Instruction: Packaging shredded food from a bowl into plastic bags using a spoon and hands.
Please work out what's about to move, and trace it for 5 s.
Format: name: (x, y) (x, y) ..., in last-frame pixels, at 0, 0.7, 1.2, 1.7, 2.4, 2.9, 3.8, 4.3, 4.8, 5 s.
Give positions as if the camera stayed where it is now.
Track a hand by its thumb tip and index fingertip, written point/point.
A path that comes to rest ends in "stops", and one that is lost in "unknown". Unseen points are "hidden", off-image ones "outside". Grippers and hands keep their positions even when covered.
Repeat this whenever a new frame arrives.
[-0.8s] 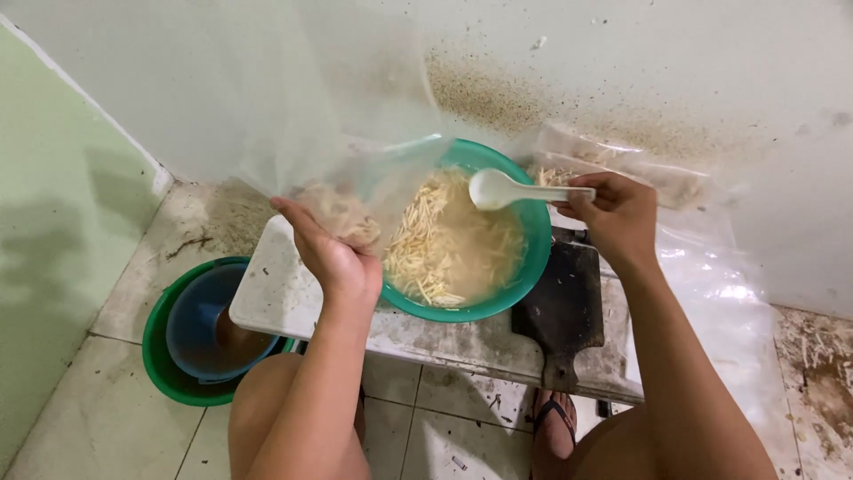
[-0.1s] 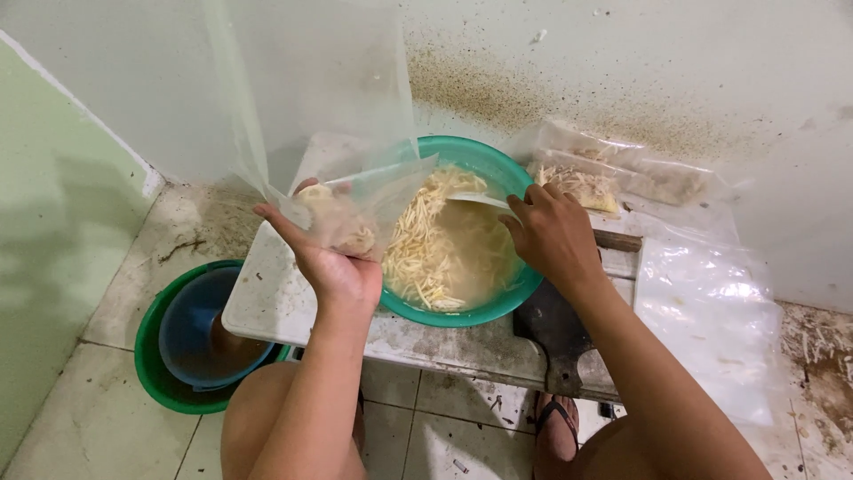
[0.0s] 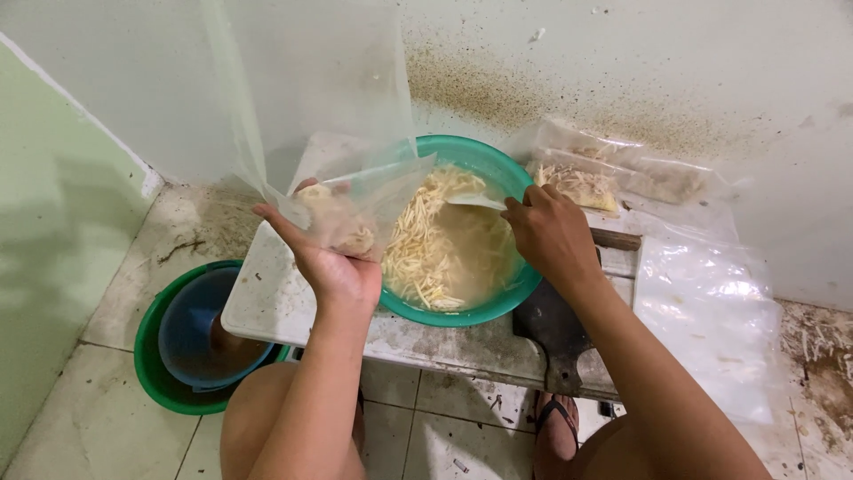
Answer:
white plastic spoon: (480, 201) (480, 206) (490, 210) (486, 209) (490, 206) (484, 210) (505, 184) (467, 211) (461, 252) (469, 264)
right hand: (516, 211)/(510, 211) (512, 219)/(513, 224) (516, 219)/(516, 221) (517, 220)/(514, 219) (522, 216)/(515, 207) (522, 220)/(516, 214) (538, 202)/(524, 189) (490, 218)/(493, 219) (484, 252)/(493, 255) (492, 261)/(498, 262)

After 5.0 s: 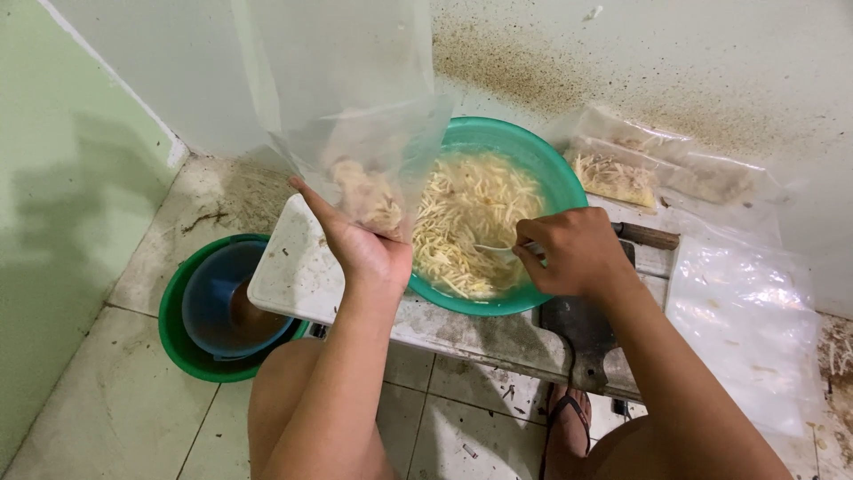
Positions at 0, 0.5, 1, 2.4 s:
white plastic spoon: (498, 251) (498, 262) (500, 259) (526, 240)
right hand: (524, 249)/(529, 250) (536, 247)/(546, 247) (523, 245)/(532, 250) (547, 230)/(555, 232)

